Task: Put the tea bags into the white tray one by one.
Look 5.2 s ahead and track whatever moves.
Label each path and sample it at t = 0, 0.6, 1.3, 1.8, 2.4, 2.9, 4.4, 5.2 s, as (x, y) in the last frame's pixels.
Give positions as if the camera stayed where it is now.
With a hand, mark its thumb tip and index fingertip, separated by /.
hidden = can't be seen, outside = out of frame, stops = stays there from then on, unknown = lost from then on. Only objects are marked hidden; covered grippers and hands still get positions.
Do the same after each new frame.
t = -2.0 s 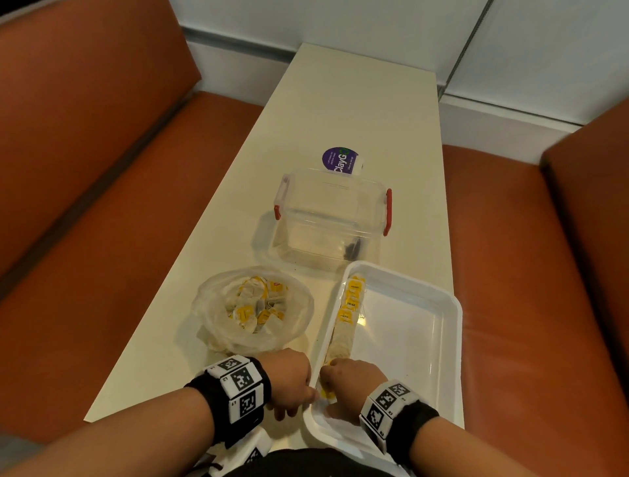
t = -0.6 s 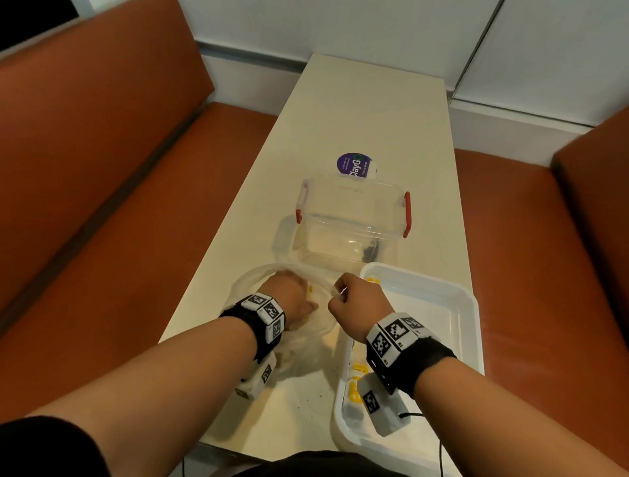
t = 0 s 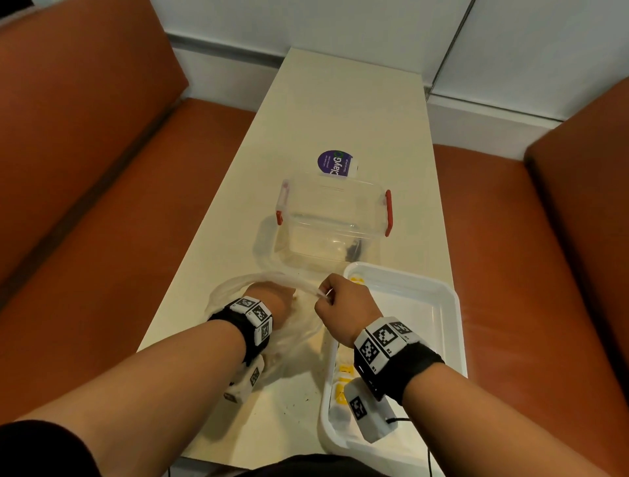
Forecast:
clear plastic bag of tea bags: (280, 323) (266, 330) (285, 329) stops
small bunch of tea bags: hidden (261, 287) (276, 293) (261, 298) (292, 268) (280, 285) (295, 296) (302, 272)
tea bag with yellow tag: hidden hidden (285, 278) (286, 268) (324, 264) (384, 291) (379, 282) (379, 282)
tea bag with yellow tag: hidden hidden hidden hidden hidden hidden (300, 282) (334, 272)
left hand: (292, 301)/(285, 289) (265, 291)/(261, 290) (286, 279)/(287, 276) (279, 278)/(266, 279) (319, 271)/(318, 268) (304, 288)/(304, 281) (285, 242)/(311, 271) (324, 271)/(325, 275)
right hand: (321, 297)/(319, 296) (324, 292)/(320, 288) (289, 280)/(288, 280) (293, 253)/(290, 259) (329, 260)/(326, 259) (389, 289)/(384, 294) (304, 276)/(311, 275) (336, 268)/(336, 273)

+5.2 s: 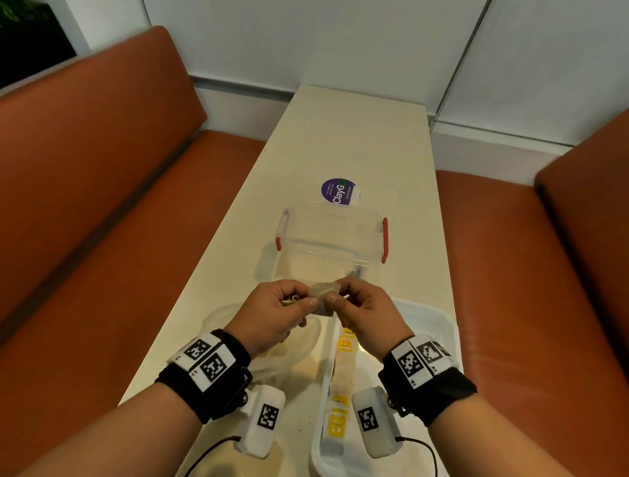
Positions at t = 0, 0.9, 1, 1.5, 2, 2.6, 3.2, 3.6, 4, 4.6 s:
small bunch of tea bags: (293, 298) (267, 317) (267, 317) (261, 330) (283, 324) (288, 313) (288, 300) (287, 290) (287, 280) (298, 287)
tea bag with yellow tag: (323, 299) (369, 326) (368, 327) (370, 325) hidden hidden hidden hidden hidden hidden
tea bag with yellow tag: hidden hidden hidden hidden (290, 322) (303, 310) (314, 296) (307, 306) (313, 290) (326, 287)
left hand: (314, 298)/(315, 301) (287, 316)/(287, 315) (287, 316)/(286, 315) (264, 286)/(277, 308) (279, 273)/(303, 293) (287, 309)/(299, 289) (295, 285)/(297, 301) (309, 303)/(302, 304) (320, 292)/(317, 276) (323, 292)/(319, 293)
right hand: (325, 295)/(325, 300) (373, 320)/(372, 322) (372, 320)/(372, 322) (377, 310)/(387, 320) (289, 324)/(288, 311) (301, 317)/(307, 309) (323, 297)/(322, 306) (328, 310)/(324, 281) (314, 297)/(312, 302) (327, 287)/(324, 285)

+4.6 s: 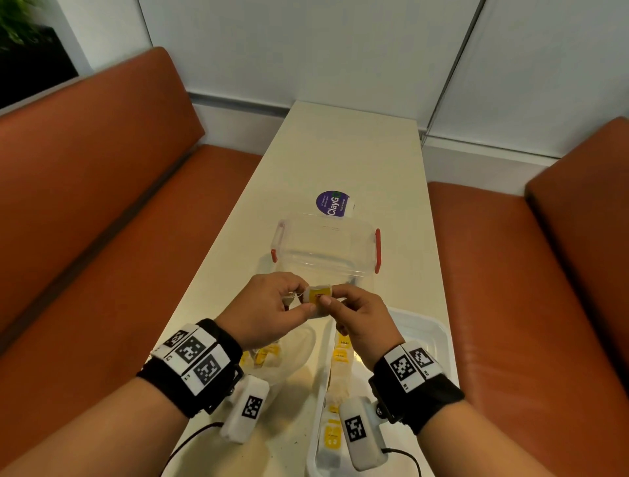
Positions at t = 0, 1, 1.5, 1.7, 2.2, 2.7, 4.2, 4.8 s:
small bunch of tea bags: (292, 297) (268, 325) (270, 326) (268, 326) hidden hidden hidden hidden
tea bag with yellow tag: (319, 297) (363, 344) (363, 343) (364, 342) hidden hidden (365, 337) (365, 337)
tea bag with yellow tag: hidden hidden hidden hidden (291, 332) (318, 318) (372, 348) (365, 354)
left hand: (317, 302)/(312, 303) (296, 329)/(291, 325) (296, 330)/(292, 327) (295, 325)/(291, 329) (278, 281)/(316, 305) (325, 331)/(329, 336) (335, 372)/(324, 368) (331, 381)/(319, 377)
right hand: (321, 297)/(317, 295) (364, 341)/(366, 344) (367, 339)/(372, 344) (367, 339)/(376, 342) (293, 328)/(291, 321) (320, 309)/(313, 304) (372, 341)/(372, 342) (365, 351)/(371, 349)

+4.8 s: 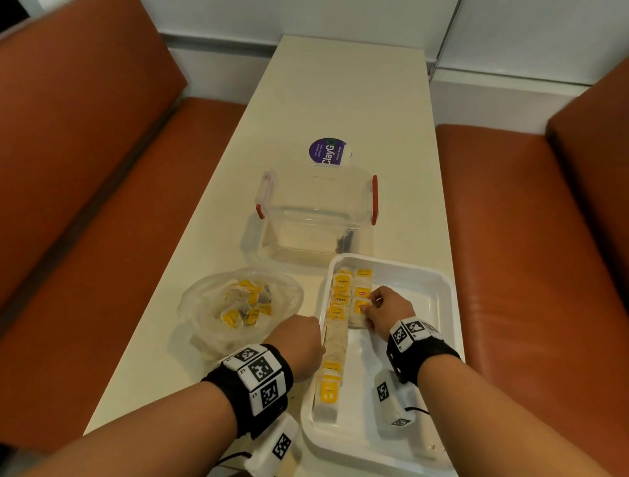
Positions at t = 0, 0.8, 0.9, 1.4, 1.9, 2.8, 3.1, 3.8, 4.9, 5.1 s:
clear plastic bag of tea bags: (241, 310) (233, 327) (230, 328) (232, 323) (238, 324) (229, 322) (230, 323) (238, 326) stops
handful of yellow-tagged tea bags: hidden hidden hidden hidden hidden (244, 291) (231, 291) (221, 274) (216, 286) (203, 278)
tea bag with yellow tag: hidden hidden hidden hidden hidden hidden hidden hidden (230, 290) (248, 271)
left hand: (325, 339)/(313, 335) (244, 302)/(250, 301) (247, 303)/(251, 295) (263, 297)/(254, 286) (263, 306)/(264, 277) (239, 290)/(247, 291) (237, 297)/(232, 293) (237, 271)/(233, 267) (213, 257)/(231, 267) (221, 257)/(209, 265)
right hand: (362, 307)/(368, 305) (288, 285)/(299, 293) (286, 283)/(297, 293) (276, 281)/(285, 291) (278, 282)/(286, 288) (281, 276)/(287, 281) (284, 276)/(291, 283) (236, 282)/(247, 269) (233, 285)/(234, 284) (258, 265)/(258, 266)

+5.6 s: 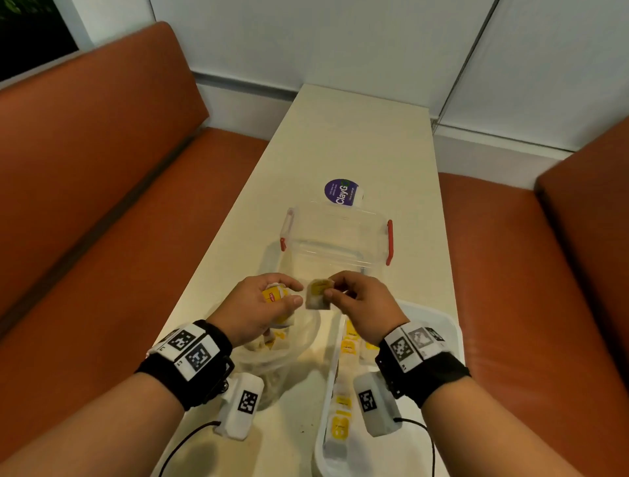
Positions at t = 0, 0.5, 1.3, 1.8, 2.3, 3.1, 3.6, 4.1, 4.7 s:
handful of yellow-tagged tea bags: (276, 298) (268, 307) (264, 308) (280, 320) (287, 318) (275, 312) (257, 310) (298, 305) (288, 315)
tea bag with yellow tag: (317, 294) (374, 353) (370, 353) hidden hidden hidden (373, 350) stops
tea bag with yellow tag: hidden hidden hidden hidden hidden (276, 334) (308, 312) (342, 301) (373, 366)
left hand: (300, 297)/(301, 291) (294, 307)/(291, 304) (293, 310)/(281, 312) (272, 274)/(298, 313) (274, 275)/(304, 309) (263, 277)/(303, 301) (280, 279)/(268, 296) (326, 310)/(324, 307) (316, 319)/(311, 315)
right hand: (325, 290)/(324, 293) (377, 351)/(380, 355) (374, 348)/(385, 351) (285, 307)/(299, 300) (290, 314)/(299, 303) (282, 335)/(281, 326) (308, 306)/(313, 305) (342, 296)/(341, 297) (374, 361)/(375, 358)

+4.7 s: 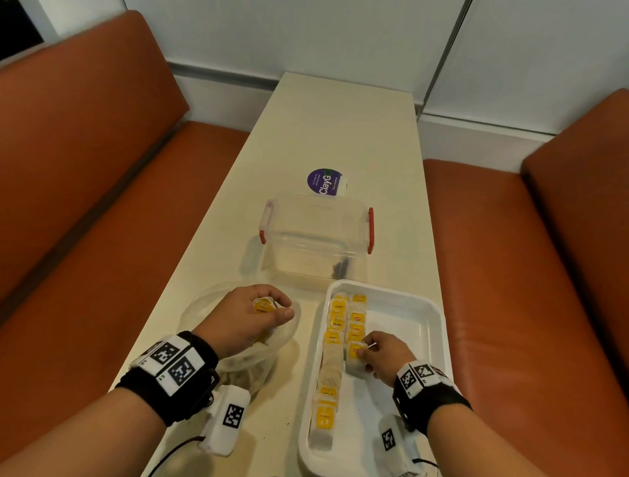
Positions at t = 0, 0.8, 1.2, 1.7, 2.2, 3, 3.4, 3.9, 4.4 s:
handful of yellow-tagged tea bags: (264, 308) (261, 311) (276, 328) (278, 311) (257, 291) (283, 302) (276, 307) stops
tea bag with yellow tag: hidden hidden hidden (281, 328) (305, 302) (337, 309) (355, 369) (351, 366) (351, 365)
left hand: (293, 311)/(289, 307) (296, 312)/(280, 320) (264, 274)/(297, 317) (283, 278)/(297, 302) (284, 283)/(281, 291) (307, 307)/(304, 308) (298, 312)/(295, 315) (297, 312)/(293, 317) (305, 311)/(295, 317)
right hand: (358, 350)/(359, 346) (357, 336)/(367, 339) (282, 313)/(290, 307) (282, 329)/(286, 318) (305, 305)/(312, 300) (338, 307)/(339, 310) (354, 360)/(355, 358) (354, 357)/(353, 352) (351, 353)/(360, 348)

